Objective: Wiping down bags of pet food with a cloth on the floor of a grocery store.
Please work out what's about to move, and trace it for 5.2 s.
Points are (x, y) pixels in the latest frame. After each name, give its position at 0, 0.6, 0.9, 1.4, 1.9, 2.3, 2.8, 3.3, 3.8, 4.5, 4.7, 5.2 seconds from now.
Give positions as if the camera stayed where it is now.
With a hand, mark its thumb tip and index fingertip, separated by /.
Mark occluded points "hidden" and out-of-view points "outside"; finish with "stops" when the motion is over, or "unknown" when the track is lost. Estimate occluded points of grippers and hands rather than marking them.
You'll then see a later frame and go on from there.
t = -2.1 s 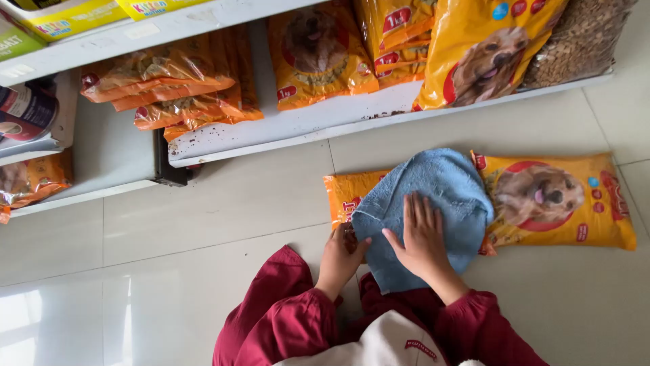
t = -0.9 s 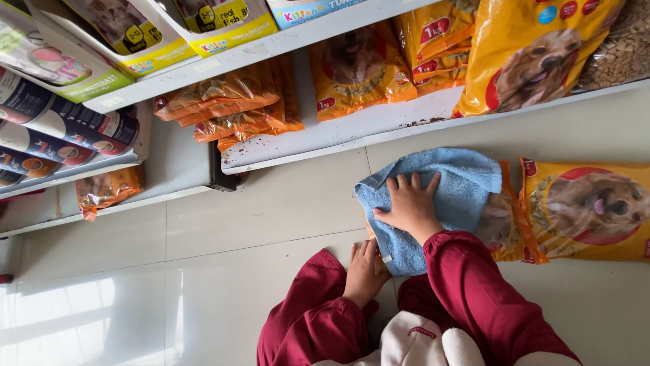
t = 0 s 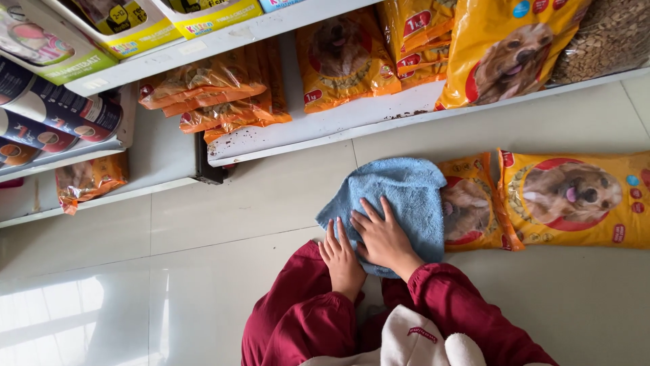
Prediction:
blue cloth: (388, 211) (440, 220) (472, 224) (434, 217) (451, 191) (465, 196) (445, 213) (440, 201) (461, 196) (416, 189) (404, 191) (396, 213)
left hand: (354, 246)/(340, 218) (408, 293)/(391, 228) (412, 277)/(385, 222) (396, 270)/(379, 230) (405, 267)/(381, 220) (403, 265)/(379, 220) (380, 264)/(371, 224) (390, 275)/(367, 223) (395, 271)/(368, 223) (393, 266)/(372, 225) (381, 267)/(353, 225) (358, 239)/(347, 218)
right hand: (359, 245)/(353, 221) (410, 262)/(399, 234) (440, 256)/(457, 215) (393, 240)/(382, 216) (423, 188)/(423, 163) (444, 202)/(456, 175) (415, 243)/(408, 215) (408, 214)/(407, 185) (444, 188)/(458, 177) (366, 198)/(375, 184) (355, 210)/(348, 184) (350, 265)/(345, 244)

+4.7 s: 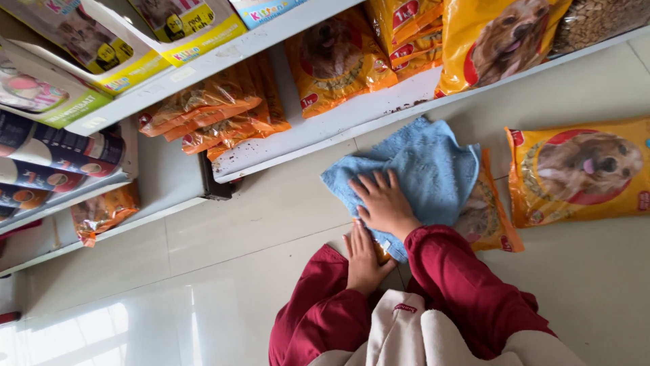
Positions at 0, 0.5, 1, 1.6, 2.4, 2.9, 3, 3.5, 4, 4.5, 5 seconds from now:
blue cloth: (408, 183) (403, 206) (441, 215) (453, 218) (407, 199) (405, 187) (405, 187) (388, 195) (403, 193) (439, 186) (468, 197)
left hand: (394, 262)/(361, 223) (366, 237)/(353, 217) (398, 249)/(385, 220) (401, 251)/(385, 218) (379, 245)/(359, 220) (385, 242)/(356, 217) (388, 242)/(357, 217) (389, 254)/(378, 229) (397, 251)/(378, 222) (405, 261)/(383, 220) (402, 255)/(380, 220)
right hand: (361, 208)/(351, 182) (361, 263)/(355, 243) (414, 262)/(401, 228) (419, 260)/(426, 215) (364, 236)/(349, 209) (359, 210)/(351, 188) (361, 211)/(353, 194) (372, 244)/(365, 238) (363, 211)/(362, 185) (415, 187)/(419, 167) (463, 214)/(479, 182)

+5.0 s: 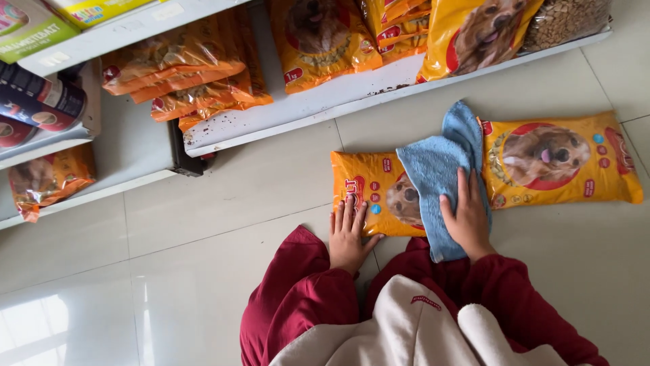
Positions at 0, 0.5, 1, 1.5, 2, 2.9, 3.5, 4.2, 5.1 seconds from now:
blue cloth: (449, 181) (440, 189) (421, 182) (409, 175) (372, 195) (435, 166) (448, 169) (467, 194) (463, 165)
orange Bolt dog food bag: (406, 195) (406, 195) (406, 195) (406, 195) (406, 195) (406, 195) (412, 197) (414, 213) (400, 177)
left hand: (385, 236)/(366, 201) (386, 237)/(366, 202) (365, 215)/(364, 206) (339, 247)/(341, 242) (328, 249)/(338, 248) (401, 249)/(381, 217) (398, 238)/(403, 241) (402, 236)/(406, 226) (386, 212)/(382, 193)
right hand: (444, 197)/(460, 167) (441, 224)/(430, 197) (408, 210)/(393, 184) (372, 185)/(373, 156) (345, 259)/(335, 239) (415, 164)/(416, 147) (427, 174)/(432, 152) (441, 173)/(442, 183) (468, 95)/(460, 111)

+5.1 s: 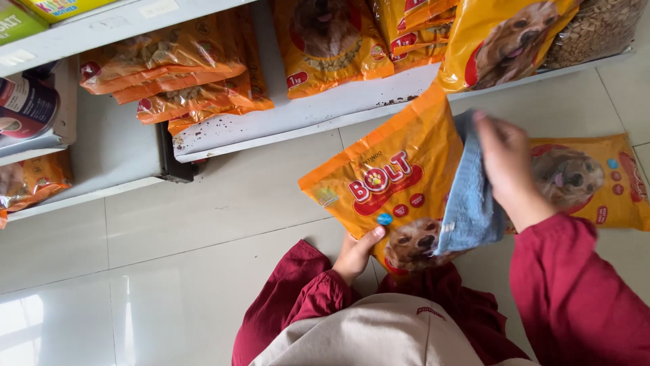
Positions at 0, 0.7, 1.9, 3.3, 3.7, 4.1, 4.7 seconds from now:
blue cloth: (469, 191) (442, 197) (442, 184) (559, 133) (566, 147) (552, 154) (413, 213)
orange Bolt dog food bag: (401, 198) (426, 256) (433, 254) (423, 237) (410, 230) stops
left hand: (383, 233)/(379, 211) (422, 268)/(418, 247) (425, 262)/(420, 243) (401, 251)/(402, 239) (390, 240)/(391, 229) (392, 242)/(392, 230) (398, 245)/(387, 213)
right hand: (480, 118)/(470, 133) (383, 244)/(380, 190) (405, 183)/(440, 176) (644, 121)/(597, 106) (583, 131)/(590, 130) (607, 143)/(599, 135) (383, 270)/(366, 244)

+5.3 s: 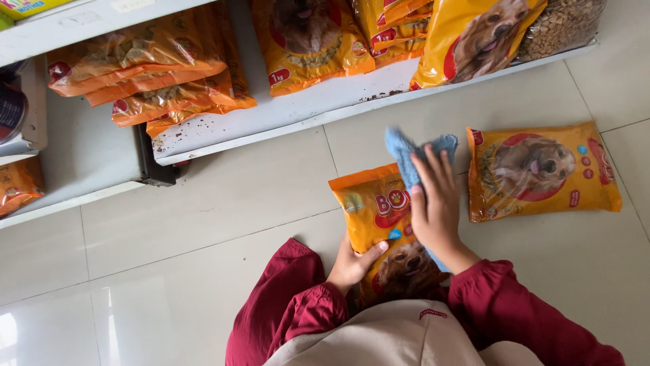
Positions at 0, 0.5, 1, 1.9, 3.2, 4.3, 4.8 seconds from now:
blue cloth: (425, 178) (398, 232) (445, 241) hidden (415, 256) (393, 248) (356, 233)
orange Bolt dog food bag: (391, 239) (383, 210) (377, 222) (370, 233) (367, 196) (330, 194) (280, 196)
left hand: (389, 249)/(379, 221) (339, 230)/(349, 216) (348, 217)/(342, 207) (303, 210)/(337, 201) (283, 205)/(309, 193) (249, 229)/(278, 211) (200, 235)/(228, 231)
right hand: (414, 183)/(412, 153) (371, 275)/(366, 250) (432, 171)/(425, 199) (444, 250)/(418, 224) (420, 214)/(431, 237) (382, 222)/(392, 205) (334, 204)/(346, 191)

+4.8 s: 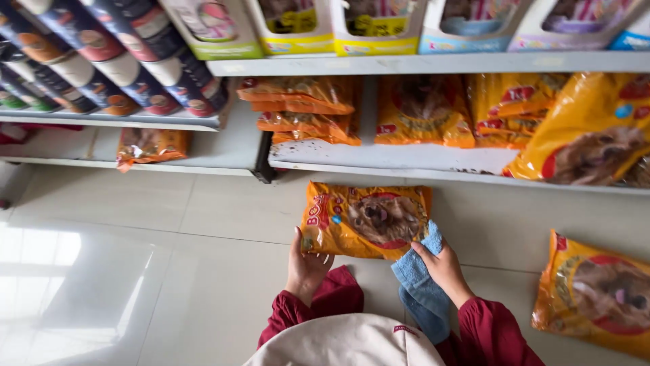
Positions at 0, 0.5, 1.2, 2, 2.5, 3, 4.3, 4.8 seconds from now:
blue cloth: (421, 280) (385, 277) (388, 277) (452, 244) (497, 277) (507, 310) outside outside
orange Bolt dog food bag: (366, 220) (331, 219) (329, 220) (339, 210) stops
orange Bolt dog food bag: (601, 295) (601, 295) (601, 295) (601, 295) (601, 295) (601, 295) (500, 290) (509, 289)
left hand: (294, 227)/(313, 233) (269, 239)/(285, 229) (282, 236)/(257, 261) (466, 330)/(465, 281) (521, 301)/(521, 286) (528, 328)/(524, 313) (433, 286)/(436, 271) (439, 290)/(442, 273)
right hand: (411, 245)/(423, 238) (372, 250)/(381, 232) (387, 251)/(398, 232) (494, 256)/(460, 242) (520, 303)/(499, 291) (544, 316)/(527, 321) outside/(500, 357) outside

